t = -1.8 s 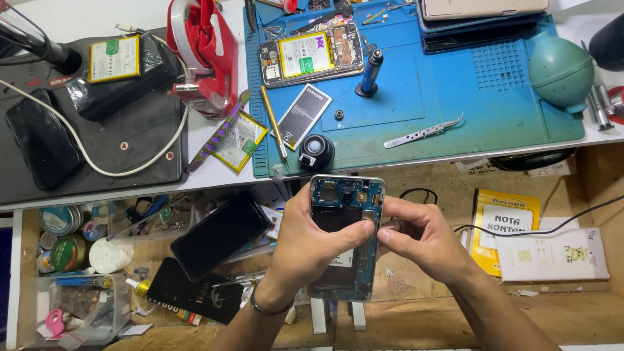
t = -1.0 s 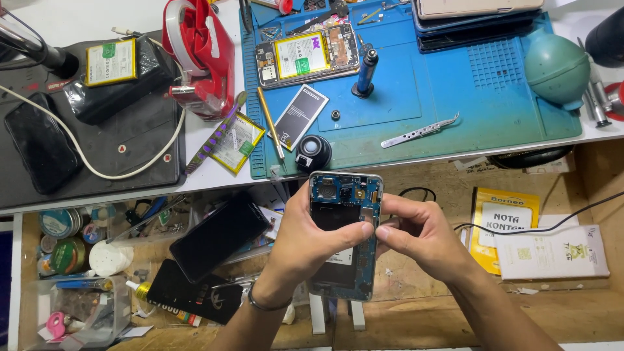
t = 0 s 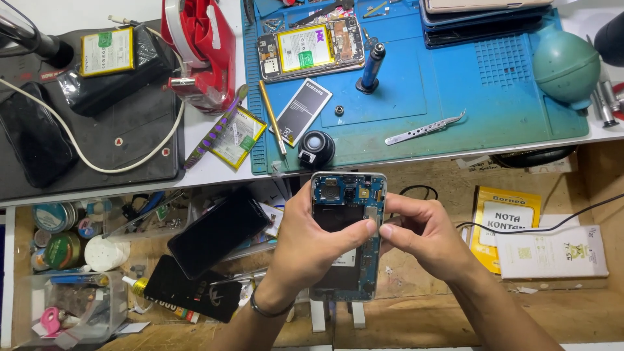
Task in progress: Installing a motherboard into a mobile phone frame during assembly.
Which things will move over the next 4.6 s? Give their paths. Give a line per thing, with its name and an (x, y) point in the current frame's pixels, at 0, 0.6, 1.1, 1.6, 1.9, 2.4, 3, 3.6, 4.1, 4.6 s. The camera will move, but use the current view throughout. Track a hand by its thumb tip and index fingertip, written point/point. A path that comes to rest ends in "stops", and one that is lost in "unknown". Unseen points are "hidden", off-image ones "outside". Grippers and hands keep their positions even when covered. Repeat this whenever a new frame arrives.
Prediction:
open phone frame with blue motherboard: (347, 236) (344, 235) (350, 225) (349, 224) (346, 230) (351, 240) (348, 226) (347, 240) stops
left hand: (375, 221)/(365, 192) (367, 217)/(356, 187) (362, 201)/(347, 166) (371, 211)/(329, 148) (368, 211)/(343, 158) (375, 223)/(357, 171) (369, 214)/(341, 158) (372, 228)/(351, 170) (370, 231)/(354, 177) (371, 233)/(355, 178)
right hand: (381, 230)/(360, 218) (385, 227)/(372, 204) (379, 221)/(367, 202) (378, 222)/(366, 200) (387, 222)/(363, 204) (389, 214)/(377, 230) (381, 218)/(366, 203) (389, 222)/(379, 235) (388, 227)/(382, 242) (390, 230)/(380, 242)

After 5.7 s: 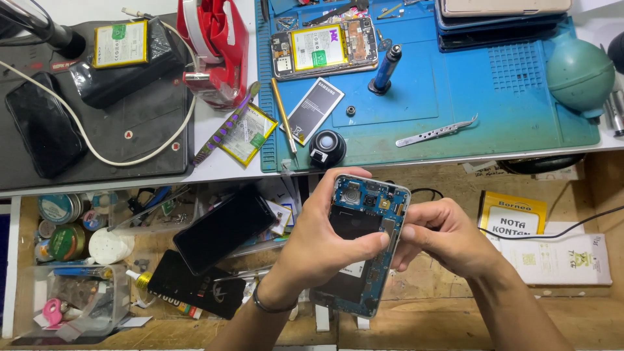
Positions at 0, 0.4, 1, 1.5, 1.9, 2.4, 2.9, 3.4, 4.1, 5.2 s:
open phone frame with blue motherboard: (361, 246) (360, 245) (358, 244) (359, 245) (358, 245) (360, 240) (359, 239) (358, 236) (361, 233) (359, 247)
left hand: (384, 235)/(371, 180) (383, 235)/(371, 180) (384, 233)/(369, 178) (385, 233)/(369, 179) (386, 233)/(372, 179) (385, 231)/(367, 177) (385, 228)/(362, 176) (384, 222)/(360, 174) (386, 222)/(361, 165) (386, 222)/(363, 179)
right hand: (402, 234)/(389, 244) (401, 234)/(392, 244) (400, 231)/(390, 244) (402, 231)/(393, 245) (402, 230)/(392, 244) (402, 230)/(386, 238) (404, 229)/(384, 229) (399, 241)/(381, 221) (391, 234)/(382, 215) (400, 223)/(384, 229)

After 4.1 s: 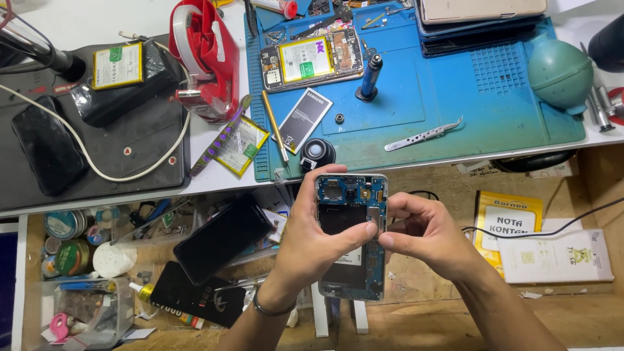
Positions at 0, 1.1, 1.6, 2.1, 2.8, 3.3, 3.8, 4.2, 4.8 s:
open phone frame with blue motherboard: (351, 237) (349, 251) (350, 252) (350, 250) (350, 247) (354, 233) (374, 227) stops
left hand: (372, 225)/(348, 171) (371, 225)/(350, 184) (373, 230)/(352, 186) (373, 229)/(352, 186) (371, 227)/(349, 186) (366, 212)/(343, 163) (356, 199)/(338, 162) (352, 197)/(339, 165) (378, 212)/(356, 171)
right hand: (381, 237)/(372, 219) (390, 226)/(375, 232) (392, 232)/(384, 241) (391, 228)/(386, 240) (392, 228)/(378, 232) (385, 217)/(376, 208) (414, 188)/(368, 211) (403, 192)/(338, 212) (404, 200)/(343, 216)

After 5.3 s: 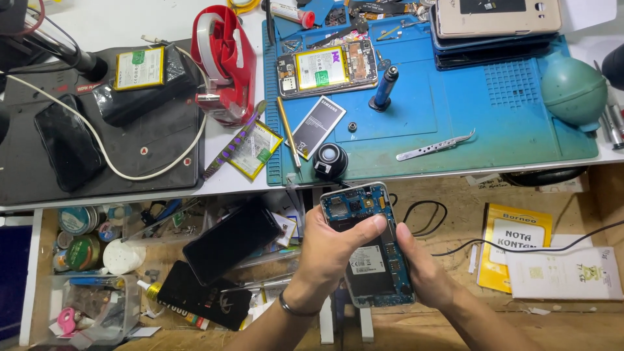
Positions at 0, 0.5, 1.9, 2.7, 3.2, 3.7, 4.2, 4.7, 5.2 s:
open phone frame with blue motherboard: (369, 245) (366, 249) (355, 257) (355, 258) (355, 260) stops
left hand: (386, 218)/(379, 206) (380, 217)/(375, 209) (377, 228)/(369, 217) (378, 232)/(368, 221) (379, 234)/(370, 223) (379, 236)/(372, 224) (381, 240)/(372, 227) (386, 244)/(380, 226) (382, 241)/(374, 230)
right hand: (399, 225)/(349, 242) (397, 228)/(350, 242) (396, 226)/(385, 232) (397, 227)/(385, 231) (401, 230)/(396, 238) (401, 230)/(397, 242) (403, 233)/(398, 245) (402, 235)/(400, 242) (403, 234)/(404, 248)

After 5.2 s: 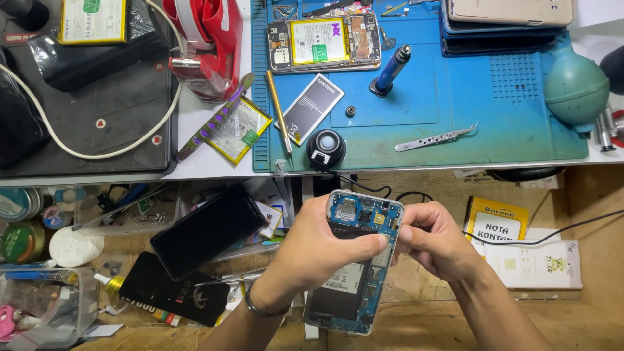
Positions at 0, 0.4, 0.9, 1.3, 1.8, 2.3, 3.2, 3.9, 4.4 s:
open phone frame with blue motherboard: (354, 262) (353, 263) (355, 263) (355, 264) (358, 264) (366, 261) stops
left hand: (385, 240)/(375, 227) (384, 240)/(376, 229) (386, 240)/(379, 229) (385, 242)/(377, 229) (390, 235)/(385, 219) (394, 229)/(390, 204) (398, 234)/(393, 212) (399, 240)/(392, 223) (397, 236)/(390, 216)
right hand: (402, 230)/(400, 244) (402, 231)/(396, 243) (402, 233)/(396, 242) (404, 235)/(397, 245) (405, 228)/(399, 238) (408, 221)/(405, 232) (412, 223)/(412, 232) (413, 228)/(417, 241) (412, 224)/(410, 234)

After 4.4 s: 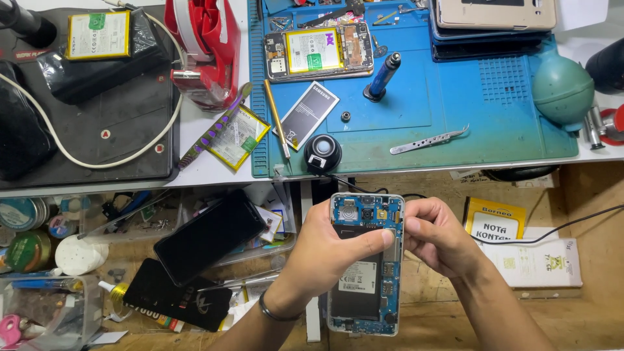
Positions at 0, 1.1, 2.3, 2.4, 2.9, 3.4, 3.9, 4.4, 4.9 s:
open phone frame with blue motherboard: (366, 264) (369, 272) (360, 248) (357, 243) (374, 241) (434, 191) (414, 203) (398, 221) (387, 225)
left hand: (392, 235)/(385, 216) (396, 244)/(396, 224) (383, 219)/(378, 199) (379, 216)/(373, 198) (379, 208)/(363, 173) (394, 226)/(378, 174) (418, 245)/(409, 217) (409, 240)/(381, 172) (405, 237)/(361, 157)
right hand: (408, 223)/(406, 234) (412, 238)/(400, 236) (397, 232)/(381, 216) (388, 242)/(373, 215) (433, 194)/(358, 195) (526, 180)/(420, 152) (473, 191)/(393, 175) (424, 241)/(378, 198) (409, 239)/(369, 216)

